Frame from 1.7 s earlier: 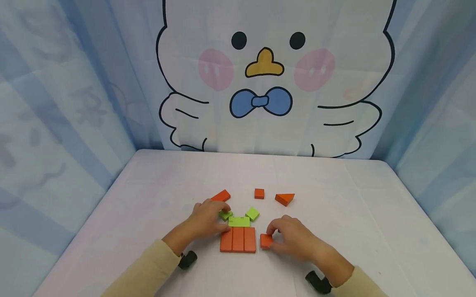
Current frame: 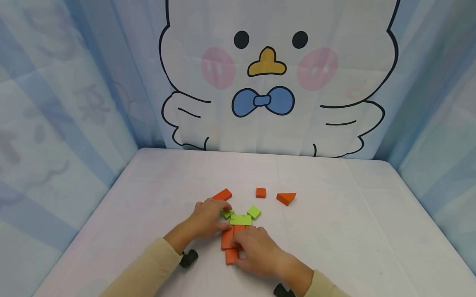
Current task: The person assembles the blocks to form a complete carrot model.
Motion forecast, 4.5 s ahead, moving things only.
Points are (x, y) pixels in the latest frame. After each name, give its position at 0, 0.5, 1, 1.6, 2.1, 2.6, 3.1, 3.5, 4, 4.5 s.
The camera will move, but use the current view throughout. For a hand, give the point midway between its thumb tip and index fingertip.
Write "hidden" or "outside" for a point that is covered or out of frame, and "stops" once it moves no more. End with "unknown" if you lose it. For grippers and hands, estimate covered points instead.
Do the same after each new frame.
right hand: (234, 253) (235, 256) (235, 256) (237, 255) (236, 255) (241, 237) (262, 198) (264, 191) (263, 194) (263, 195)

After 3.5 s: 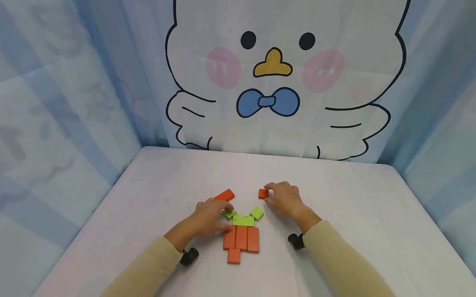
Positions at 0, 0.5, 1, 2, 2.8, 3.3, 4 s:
small orange square block: (263, 194) (263, 198) (263, 200) (262, 210) (256, 251) (250, 259) (247, 257)
right hand: (267, 193) (265, 195) (266, 197) (266, 208) (259, 248) (253, 257) (251, 257)

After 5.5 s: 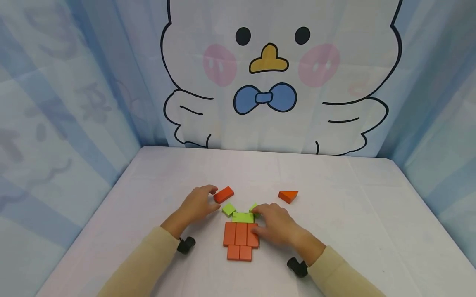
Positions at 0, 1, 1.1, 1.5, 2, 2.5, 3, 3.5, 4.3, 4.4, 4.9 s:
orange rectangular block: (223, 195) (216, 211) (216, 221) (227, 249) (237, 268) stops
orange triangular block: (289, 196) (289, 196) (289, 196) (289, 196) (289, 196) (289, 196) (289, 196) (289, 196) (289, 198) (289, 200) (262, 244)
left hand: (221, 198) (211, 210) (211, 218) (222, 245) (232, 263) (232, 265) (232, 264) (233, 260) (236, 228) stops
right hand: (253, 220) (253, 221) (253, 220) (253, 220) (253, 221) (253, 221) (253, 220) (255, 218) (289, 198) (287, 200) (263, 244)

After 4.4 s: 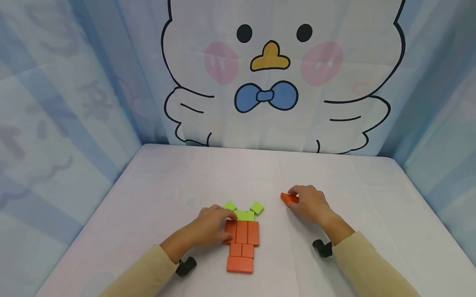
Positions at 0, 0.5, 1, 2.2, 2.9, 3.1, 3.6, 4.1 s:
orange triangular block: (289, 199) (263, 242) (248, 268) (239, 274) stops
left hand: (236, 227) (236, 227) (236, 228) (235, 228) (235, 228) (235, 228) (235, 226) (222, 210)
right hand: (288, 199) (264, 243) (248, 268) (234, 274) (232, 278) (232, 277) (244, 256) (277, 217)

